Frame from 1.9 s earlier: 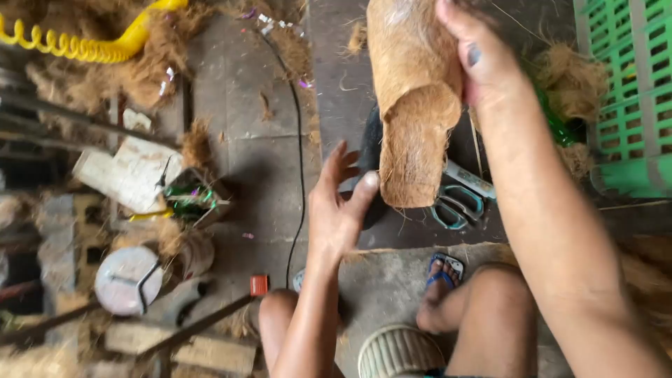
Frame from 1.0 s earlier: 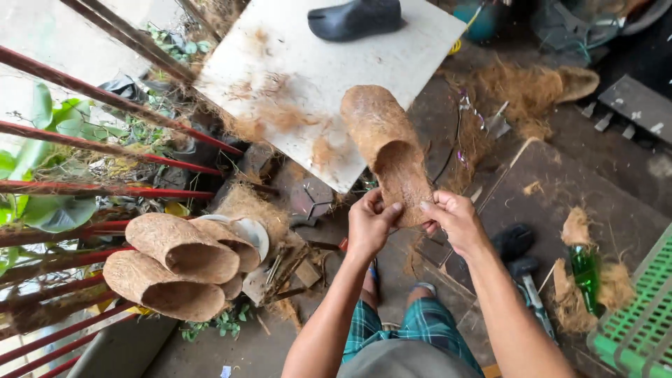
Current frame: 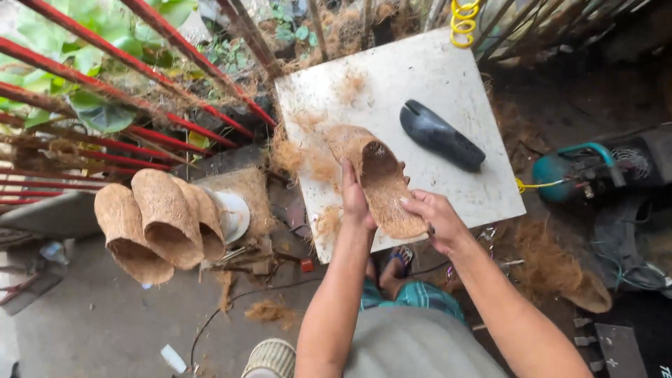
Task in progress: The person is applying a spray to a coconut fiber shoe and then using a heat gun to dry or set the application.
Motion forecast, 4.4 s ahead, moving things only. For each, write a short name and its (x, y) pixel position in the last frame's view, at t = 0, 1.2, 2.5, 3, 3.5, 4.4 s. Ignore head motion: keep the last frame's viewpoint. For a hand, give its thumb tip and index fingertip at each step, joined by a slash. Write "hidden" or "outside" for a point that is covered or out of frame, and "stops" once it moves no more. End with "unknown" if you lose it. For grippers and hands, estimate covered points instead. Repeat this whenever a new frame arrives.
brown coconut fiber shoe: (376, 181) (392, 88) (391, 70) (387, 67) (384, 37) (388, 20)
metal spray gun with canister: hidden outside hidden hidden outside (473, 5)
left hand: (343, 160)/(388, 155) (358, 85)/(389, 67) (353, 60)/(382, 43) (349, 68)/(376, 42) (349, 32)/(368, 8) outside/(359, 25)
right hand: (400, 202)/(399, 206) (424, 90)/(417, 93) unknown

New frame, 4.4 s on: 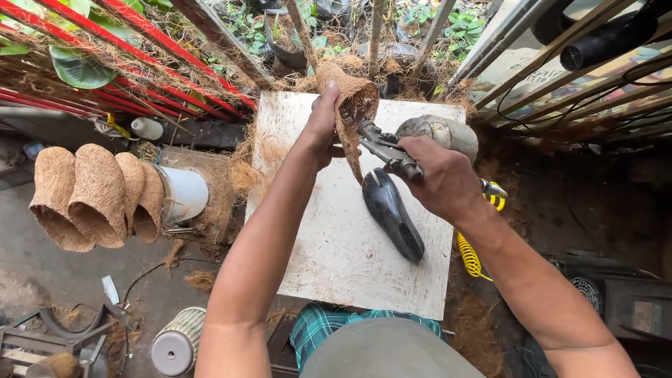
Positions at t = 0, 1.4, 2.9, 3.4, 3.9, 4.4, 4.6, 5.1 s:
brown coconut fiber shoe: (349, 110) (348, 115) (298, 92) (323, 101) (328, 103) (327, 106) (326, 129) (342, 147)
metal spray gun with canister: (420, 145) (415, 158) (414, 173) (420, 155) (431, 149) (433, 152) (430, 157) (431, 150)
left hand: (334, 75)/(326, 97) (336, 85)/(325, 97) (294, 112)/(280, 84) (321, 118)/(307, 93) (327, 117)/(312, 98) (324, 128)/(311, 102) (304, 135)/(304, 117) (315, 143)/(320, 144)
right hand: (388, 166)/(398, 150) (383, 168)/(397, 162) (392, 185)/(401, 172) (398, 162)/(412, 156) (410, 160)/(423, 150) (417, 159)/(424, 145) (414, 165)/(421, 148) (422, 157)/(428, 147)

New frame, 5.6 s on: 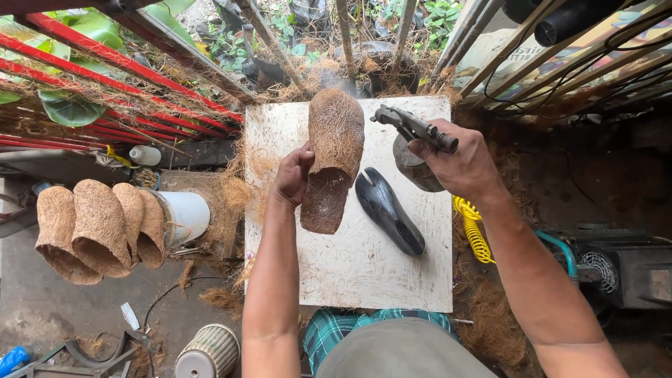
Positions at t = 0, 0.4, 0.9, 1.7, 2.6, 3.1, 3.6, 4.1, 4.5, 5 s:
brown coconut fiber shoe: (333, 158) (334, 146) (315, 116) (306, 135) (274, 154) (286, 144) (281, 151) (264, 157) (259, 161) (267, 165)
metal spray gun with canister: (415, 142) (409, 141) (399, 139) (392, 153) (369, 184) (345, 191) (339, 184) (346, 175) (357, 160) (372, 152)
left hand: (311, 157)/(314, 150) (323, 156)/(321, 127) (303, 147)/(299, 113) (304, 157)/(287, 133) (250, 163)/(251, 159) (271, 164)/(272, 165) (271, 171)/(264, 173) (255, 188)/(245, 181) (249, 193)/(243, 182) (232, 189)/(237, 179)
right hand: (410, 144)/(417, 138) (398, 143)/(404, 136) (390, 142)/(398, 136) (387, 158)/(389, 147) (358, 197)/(359, 178) (324, 202)/(328, 186) (320, 196)/(329, 182) (327, 184)/(338, 174) (337, 173)/(349, 160) (364, 155)/(366, 141)

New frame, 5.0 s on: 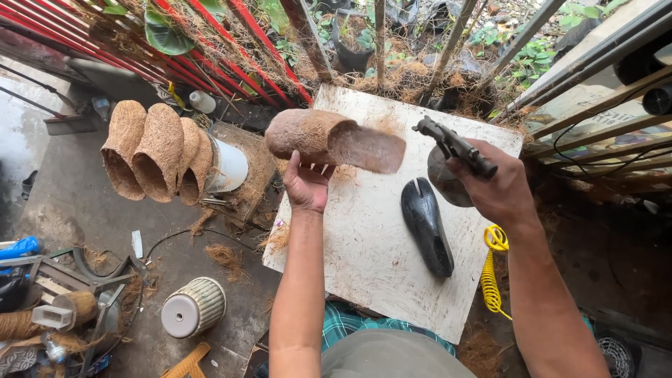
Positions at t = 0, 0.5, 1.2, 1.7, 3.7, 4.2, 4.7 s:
brown coconut fiber shoe: (334, 141) (346, 165) (350, 185) (352, 185) (343, 175) (377, 160) (424, 150)
metal spray gun with canister: (454, 158) (429, 185) (424, 192) (424, 194) (534, 2) (513, 3) (511, 2)
left hand: (296, 153)/(302, 145) (307, 146)/(316, 149) (347, 157)/(360, 154) (341, 154)/(351, 153) (291, 176)/(304, 165) (324, 157)/(334, 142) (362, 137)/(378, 125)
right hand: (445, 158)/(450, 145) (413, 203)/(412, 176) (399, 212)/(399, 188) (397, 211)/(397, 192) outside outside outside

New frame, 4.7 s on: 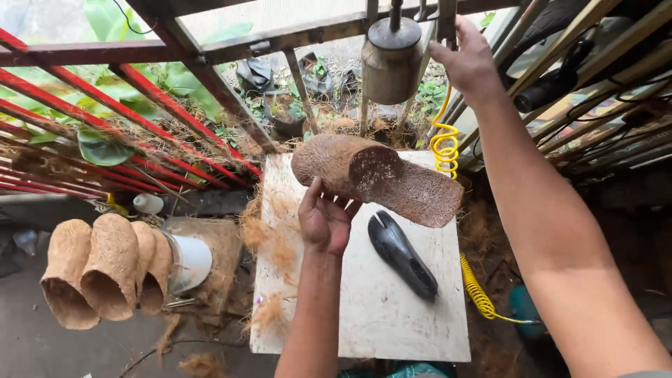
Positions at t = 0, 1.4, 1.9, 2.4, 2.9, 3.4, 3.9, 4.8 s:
brown coconut fiber shoe: (373, 178) (479, 197) (511, 170) (463, 187) (408, 255) (392, 270) (386, 273) (384, 266)
metal spray gun with canister: (397, 58) (422, 70) (422, 70) (422, 70) hidden hidden hidden hidden
black hair dryer (heat gun): (546, 89) hidden hidden (654, 104) (504, 244) (459, 290) (450, 295) (448, 292)
left hand: (317, 182)/(328, 170) (434, 207)/(437, 192) (468, 176)/(472, 165) (424, 193)/(426, 188) (366, 240)/(379, 230) (351, 254)/(372, 239) (349, 259)/(368, 242) (346, 255)/(364, 239)

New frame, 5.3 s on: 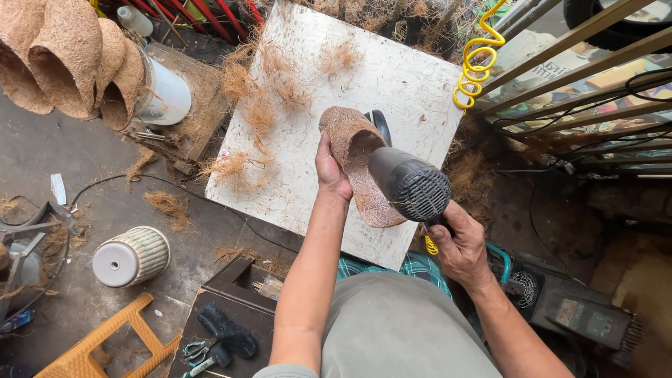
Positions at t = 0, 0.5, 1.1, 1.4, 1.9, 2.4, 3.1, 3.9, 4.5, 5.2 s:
brown coconut fiber shoe: (357, 163) (361, 164) (357, 160) (362, 162) (363, 159) (362, 158) (358, 152) (351, 145) (362, 156) (349, 148)
black hair dryer (heat gun): (412, 185) (413, 184) (414, 187) (416, 177) (420, 174) (418, 171) (412, 187) (415, 188) (415, 175) (408, 169)
left hand: (325, 130)/(349, 123) (330, 131)/(354, 124) (318, 128)/(344, 119) (330, 127)/(354, 118) (327, 130)/(351, 121) (329, 127)/(353, 118) (320, 121)/(344, 113) (308, 121)/(332, 109) (326, 124)/(354, 116) (313, 126)/(336, 115)
right hand: (433, 222)/(426, 207) (434, 220)/(427, 205) (439, 223)/(430, 208) (439, 215)/(432, 197) (442, 213)/(435, 198) (439, 210)/(431, 194) (438, 221)/(428, 208) (442, 224)/(431, 209) (435, 214)/(429, 197) (425, 210)/(418, 197)

